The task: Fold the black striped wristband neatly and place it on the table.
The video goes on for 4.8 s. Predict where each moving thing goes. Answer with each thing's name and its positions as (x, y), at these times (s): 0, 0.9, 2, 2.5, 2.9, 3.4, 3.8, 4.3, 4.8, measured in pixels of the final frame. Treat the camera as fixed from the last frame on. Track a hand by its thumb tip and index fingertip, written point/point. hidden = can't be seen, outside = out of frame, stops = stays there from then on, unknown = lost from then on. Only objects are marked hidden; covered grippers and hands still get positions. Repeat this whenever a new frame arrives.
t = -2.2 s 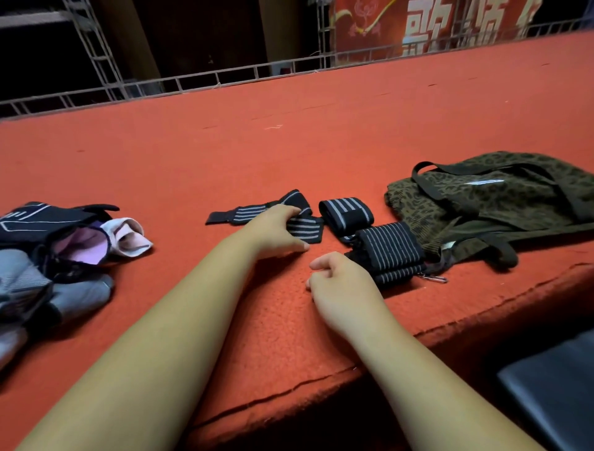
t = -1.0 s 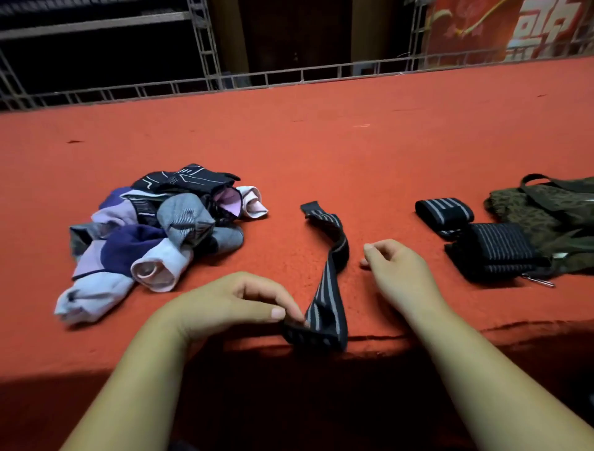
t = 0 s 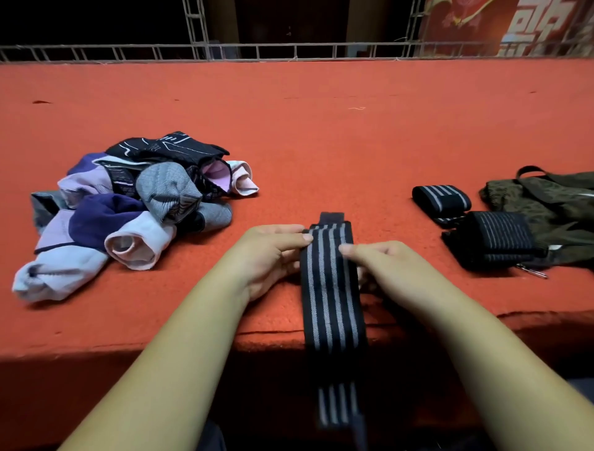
black wristband with grey stripes: (332, 307) (326, 306) (329, 319) (329, 321) (329, 314) (321, 299) (321, 277) (322, 300) (322, 297)
left hand: (311, 239)/(311, 231) (305, 248)/(303, 239) (313, 249)/(315, 247) (315, 260)/(317, 250) (312, 244)/(310, 232) (310, 240)/(309, 228) (308, 246)/(310, 228) (307, 249)/(312, 241) (306, 246)/(307, 236)
right hand: (343, 251)/(353, 284) (332, 245)/(322, 244) (334, 263)/(334, 254) (332, 272)/(336, 253) (337, 286)/(323, 281) (337, 241)/(337, 249) (345, 246)/(330, 229) (351, 243)/(331, 245) (330, 263)/(324, 255)

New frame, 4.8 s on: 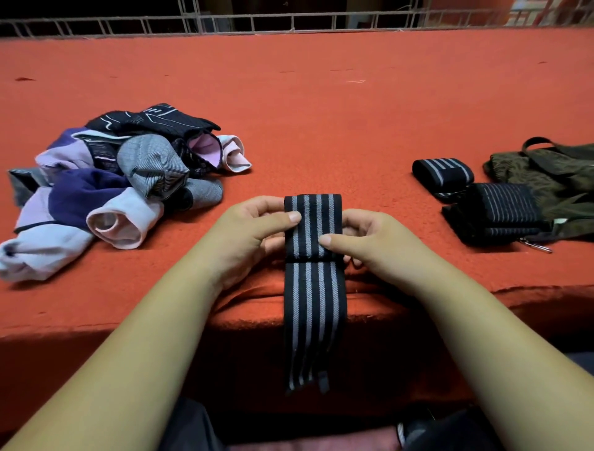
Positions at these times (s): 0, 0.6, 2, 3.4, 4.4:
black wristband with grey stripes: (315, 274) (314, 263) (315, 259) (312, 235) (383, 163)
left hand: (298, 222)/(300, 212) (298, 233)/(300, 217) (300, 231)/(304, 219) (293, 215)/(298, 212) (378, 188)/(377, 183)
right hand: (323, 238)/(317, 231) (330, 230)/(318, 215) (333, 229)/(324, 230) (332, 227)/(322, 223) (419, 181)/(408, 179)

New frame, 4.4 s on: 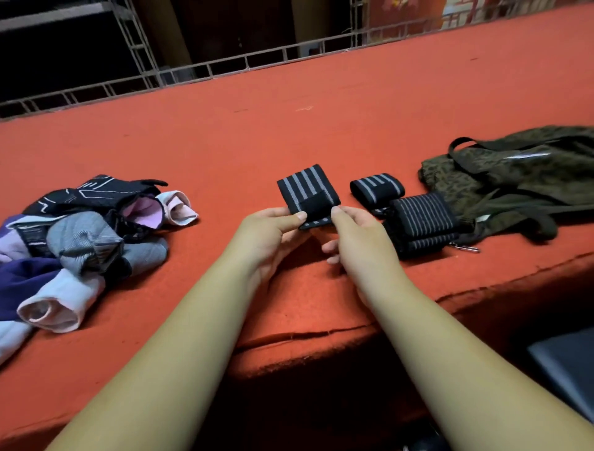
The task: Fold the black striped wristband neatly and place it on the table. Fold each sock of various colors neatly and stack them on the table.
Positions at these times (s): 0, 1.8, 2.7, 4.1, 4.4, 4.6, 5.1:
black wristband with grey stripes: (309, 195) (370, 174) stops
black patterned sock with grey lining: (84, 242) (84, 242) (97, 234) (246, 284) (237, 278) (228, 268) (234, 258)
left hand: (305, 222)/(306, 216) (340, 195)/(344, 198) (71, 269)/(67, 248) (210, 288)/(201, 282) (169, 276)/(175, 286) (143, 267)/(150, 284) (129, 260)/(139, 256)
right hand: (337, 211)/(330, 209) (342, 237)/(340, 224) (215, 271)/(196, 273) (234, 278)/(236, 276) (247, 264)/(246, 268) (259, 257)/(257, 263) (291, 241)/(288, 244)

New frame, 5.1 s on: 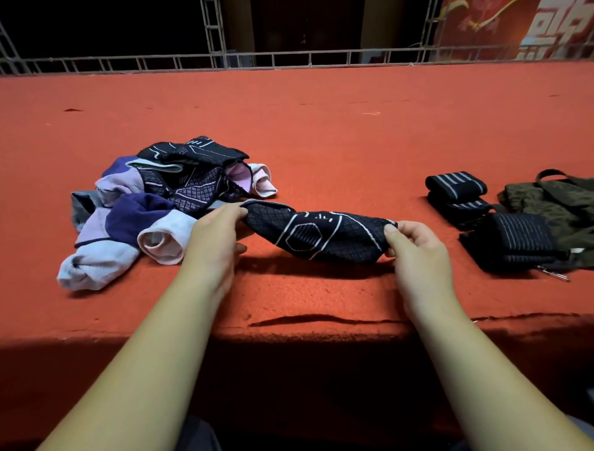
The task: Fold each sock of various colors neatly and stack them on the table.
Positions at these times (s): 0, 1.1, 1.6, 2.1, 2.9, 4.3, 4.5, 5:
black patterned sock with grey lining: (316, 234) (311, 271) (304, 251) (336, 241) (348, 240) (342, 274) (344, 294) (345, 295)
left hand: (246, 211)/(257, 210) (285, 248)/(283, 248) (263, 192)/(272, 198) (289, 214)/(286, 198) (327, 247)/(329, 215) (305, 257)/(310, 242) (304, 262)/(310, 248) (326, 270)/(317, 248)
right hand: (390, 228)/(386, 230) (337, 266)/(340, 264) (327, 251)/(338, 248) (344, 216)/(337, 207) (377, 198)/(385, 215) (369, 253)/(354, 235) (376, 258)/(360, 250) (358, 262)/(357, 250)

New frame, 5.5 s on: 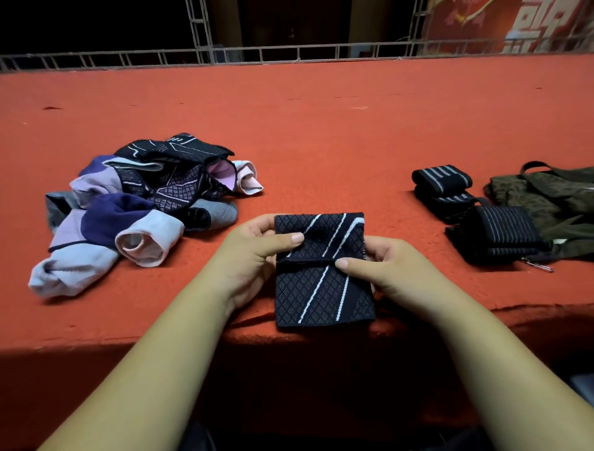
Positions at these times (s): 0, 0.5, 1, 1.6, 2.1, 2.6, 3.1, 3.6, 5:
black patterned sock with grey lining: (322, 270) (327, 255) (338, 259) (332, 243) (347, 224) (361, 178) (354, 191) stops
left hand: (301, 243)/(300, 228) (304, 255)/(308, 234) (288, 246)/(304, 239) (306, 247)/(295, 230) (325, 240)/(320, 224) (333, 198)/(339, 175) (329, 212)/(329, 189) (259, 206)/(263, 198) (207, 183)/(203, 164)
right hand: (341, 263)/(333, 252) (352, 249)/(340, 230) (385, 245)/(361, 239) (356, 240)/(371, 224) (380, 234)/(374, 216) (385, 196)/(381, 182) (383, 212)/(380, 201) (318, 220)/(308, 221) (288, 234)/(279, 238)

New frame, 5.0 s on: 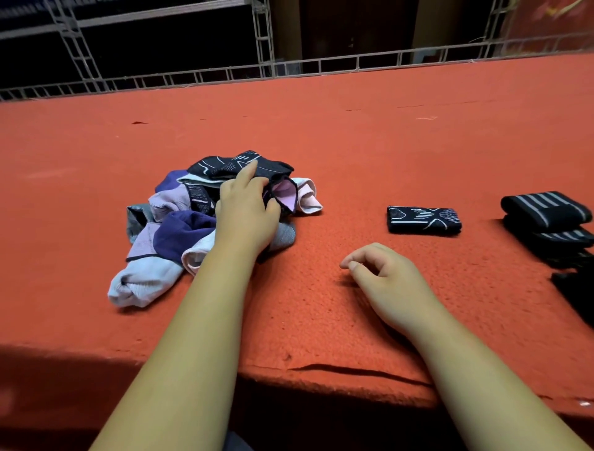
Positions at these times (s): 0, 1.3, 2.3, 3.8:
black sock with white line pattern: (239, 166) (393, 286) (393, 300) (392, 283)
left hand: (269, 204)/(266, 184) (374, 263)/(377, 255) (354, 261)/(367, 249) (378, 274)/(379, 254)
right hand: (352, 265)/(343, 270) (415, 256)/(403, 257) (444, 266)/(420, 258) (414, 282)/(407, 268)

